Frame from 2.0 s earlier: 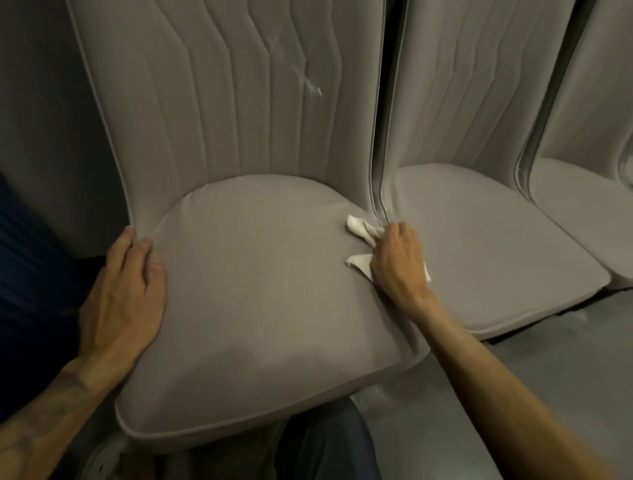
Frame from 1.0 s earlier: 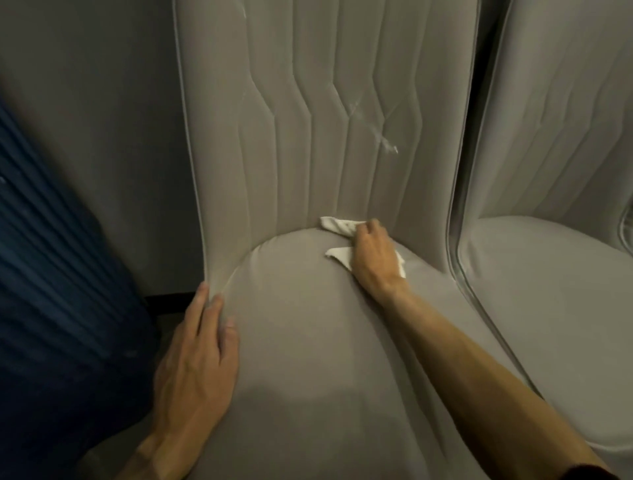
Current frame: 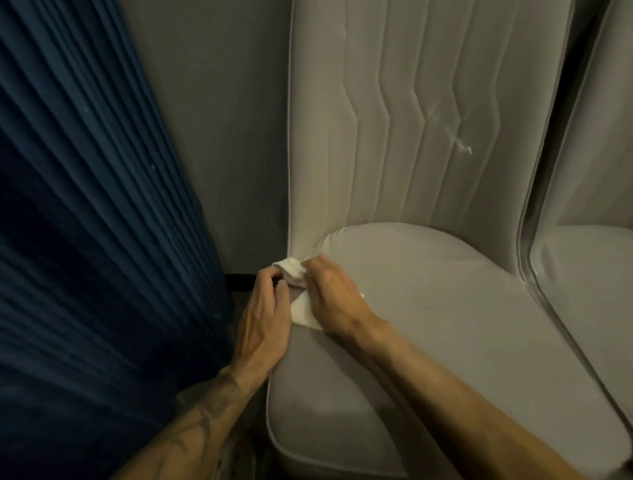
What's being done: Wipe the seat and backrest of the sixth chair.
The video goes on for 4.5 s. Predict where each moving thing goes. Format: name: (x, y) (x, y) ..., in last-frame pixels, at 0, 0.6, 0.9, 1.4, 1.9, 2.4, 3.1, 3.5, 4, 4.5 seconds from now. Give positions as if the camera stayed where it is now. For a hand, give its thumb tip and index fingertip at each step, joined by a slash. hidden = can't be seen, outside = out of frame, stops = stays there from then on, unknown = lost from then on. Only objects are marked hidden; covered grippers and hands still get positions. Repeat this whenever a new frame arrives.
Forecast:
white rag: (299, 289) (406, 165) outside outside (470, 20) outside (450, 81) (477, 1) outside (490, 3)
left hand: (282, 280)/(286, 272) (329, 127)/(304, 88) (328, 88)/(315, 45) (326, 91)/(314, 46) stops
right hand: (305, 272)/(301, 273) (418, 171)/(413, 163) outside outside (486, 7)/outside outside (465, 62)/(481, 70) outside outside (492, 9)/(513, 1)

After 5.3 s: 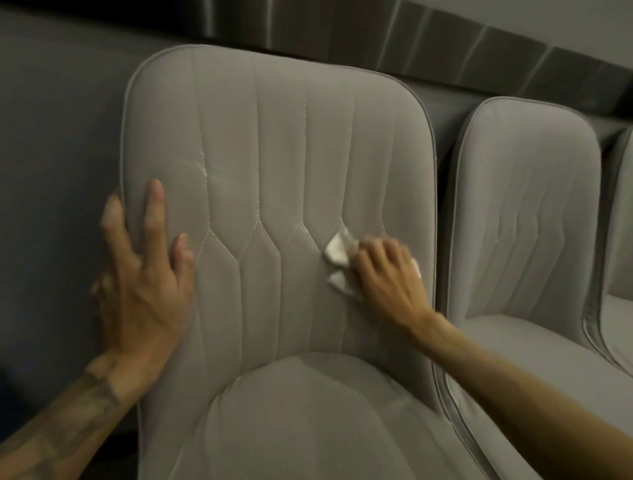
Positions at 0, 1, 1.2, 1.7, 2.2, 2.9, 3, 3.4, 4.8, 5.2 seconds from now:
white rag: (343, 257) (350, 207) (346, 202) (343, 154) (324, 135) (282, 282) (289, 195) (279, 297) (244, 166) (223, 200)
right hand: (348, 263)/(359, 253) (354, 214)/(371, 206) (350, 213)/(366, 209) (348, 163)/(366, 162) (334, 141)/(348, 142) (290, 283)/(292, 267) (293, 204)/(308, 193) (292, 295)/(287, 283) (249, 173)/(265, 165) (232, 204)/(247, 197)

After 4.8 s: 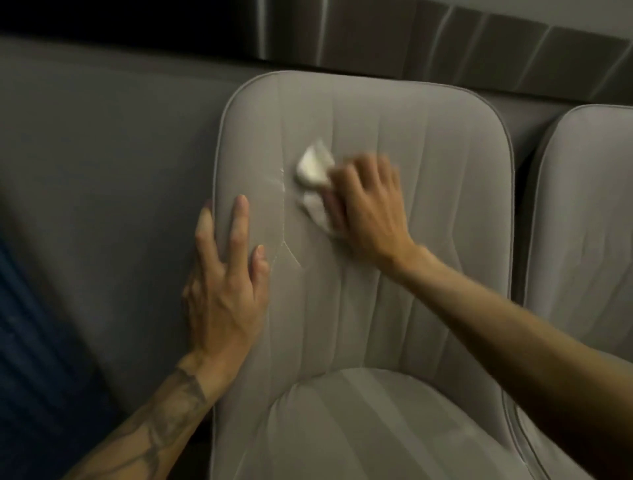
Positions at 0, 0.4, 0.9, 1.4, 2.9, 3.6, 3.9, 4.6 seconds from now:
white rag: (316, 180) (296, 212) (280, 115) (262, 93) (350, 200) (260, 236) (243, 134) (190, 262)
left hand: (262, 247)/(242, 198) (263, 247)/(243, 199) (261, 245)/(243, 199) (258, 244)/(238, 203) (244, 245)/(236, 207) (236, 244)/(227, 207) (224, 264)/(219, 218) (198, 414)/(213, 377)
right hand: (321, 186)/(336, 179) (304, 216)/(318, 210) (291, 121)/(305, 118) (275, 86)/(289, 83) (358, 204)/(370, 196) (272, 241)/(280, 232) (256, 130)/(268, 127) (200, 267)/(227, 255)

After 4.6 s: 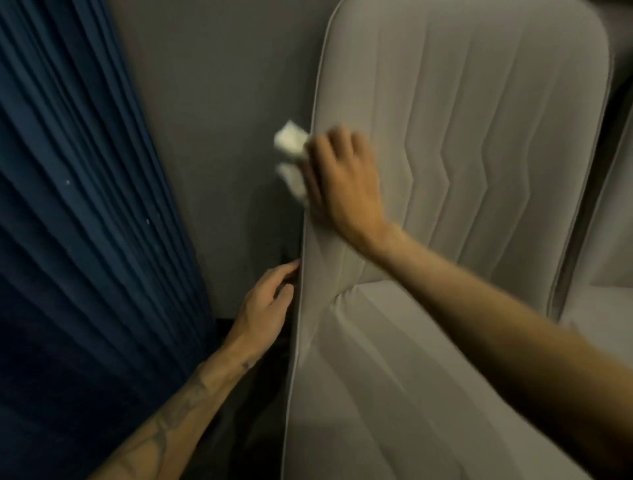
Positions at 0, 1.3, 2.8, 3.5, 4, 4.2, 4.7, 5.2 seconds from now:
white rag: (295, 156) (434, 290) (354, 290) (303, 407) outside outside hidden hidden
left hand: (289, 281)/(299, 258) (299, 346)/(293, 314) (297, 344)/(291, 307) (286, 394)/(296, 364) outside outside/(298, 461) unknown
right hand: (304, 159)/(321, 155) (445, 291)/(447, 294) (359, 285)/(361, 284) (306, 406)/(308, 391) outside (341, 475)/(341, 465) unknown

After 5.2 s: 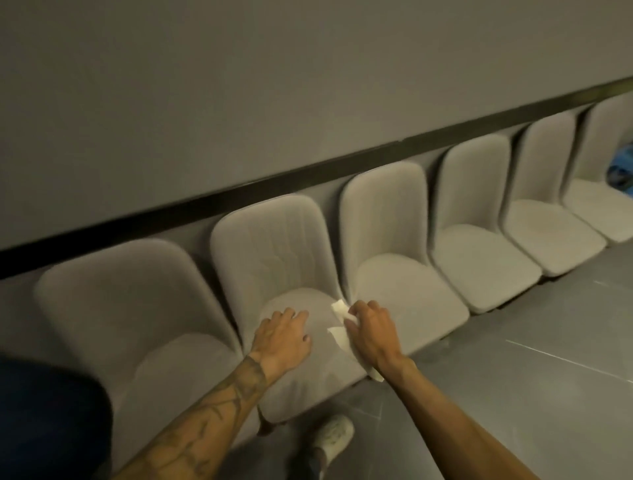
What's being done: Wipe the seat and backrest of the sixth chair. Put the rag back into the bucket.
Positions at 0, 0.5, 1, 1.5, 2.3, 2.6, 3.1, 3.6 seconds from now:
white rag: (342, 325) (500, 245) outside outside outside outside outside outside
left hand: (309, 333)/(305, 309) (467, 234)/(458, 220) (611, 191)/(593, 182) outside outside outside outside outside
right hand: (349, 318)/(352, 313) (508, 235)/(508, 234) outside outside outside outside outside outside

